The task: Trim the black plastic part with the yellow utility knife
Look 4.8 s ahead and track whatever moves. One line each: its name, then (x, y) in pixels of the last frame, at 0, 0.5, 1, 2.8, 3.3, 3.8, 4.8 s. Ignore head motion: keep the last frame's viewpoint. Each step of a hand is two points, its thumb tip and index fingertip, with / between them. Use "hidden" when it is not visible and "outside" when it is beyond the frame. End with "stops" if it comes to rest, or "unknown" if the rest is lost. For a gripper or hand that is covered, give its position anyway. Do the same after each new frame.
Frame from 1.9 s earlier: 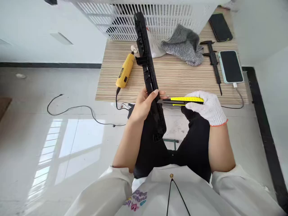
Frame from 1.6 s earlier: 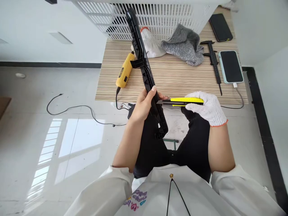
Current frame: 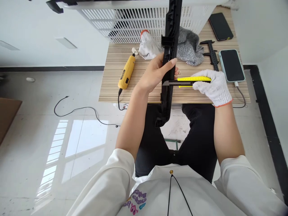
long black plastic part: (169, 61) (163, 72) (164, 77) (163, 85) (162, 87) (163, 87) (162, 90)
yellow utility knife: (187, 82) (187, 83) (189, 82) (186, 82) (184, 88) (183, 89) (184, 83)
left hand: (175, 59)/(171, 63) (169, 63)/(165, 69) (170, 66)/(165, 69) (165, 59)/(163, 66) (169, 66)/(164, 68) (165, 64)/(164, 68) (169, 70)/(166, 67)
right hand: (191, 85)/(192, 79) (190, 88)/(191, 81) (191, 86)/(192, 80) (189, 87)/(189, 82) (189, 90)/(188, 84) (188, 91)/(188, 84) (188, 87)/(189, 83)

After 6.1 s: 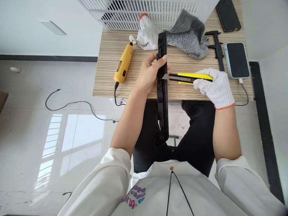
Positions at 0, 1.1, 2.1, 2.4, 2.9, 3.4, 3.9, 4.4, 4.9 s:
yellow utility knife: (187, 78) (187, 78) (188, 79) (189, 78) (188, 78) (187, 79) (189, 76) (192, 67) (193, 67)
right hand: (191, 83)/(193, 78) (192, 83)/(193, 77) (193, 83)/(194, 76) (193, 82)/(194, 76) (193, 83)/(194, 77) (192, 82)/(193, 76) (193, 80)/(195, 74) (197, 74)/(199, 68) (198, 76)/(199, 68)

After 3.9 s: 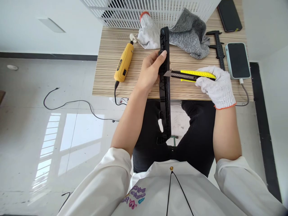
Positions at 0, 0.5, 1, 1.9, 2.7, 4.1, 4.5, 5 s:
long black plastic part: (165, 85) (166, 84) (167, 84) (168, 85) (168, 85) (170, 86) (169, 86) (169, 89)
yellow utility knife: (190, 76) (193, 67) (194, 67) (197, 62) (198, 61) (193, 68) (196, 62) (204, 53)
left hand: (169, 46)/(171, 54) (170, 47)/(169, 61) (174, 54)/(172, 59) (177, 60)/(173, 58) (174, 60)/(172, 59) (177, 62)/(173, 63) (174, 67)/(173, 63) (175, 67)/(174, 61)
right hand: (194, 80)/(196, 74) (198, 74)/(200, 68) (199, 76)/(200, 68) (201, 72)/(202, 65) (203, 68)/(204, 66) (199, 72)/(202, 67) (202, 70)/(203, 66) (211, 63)/(211, 62)

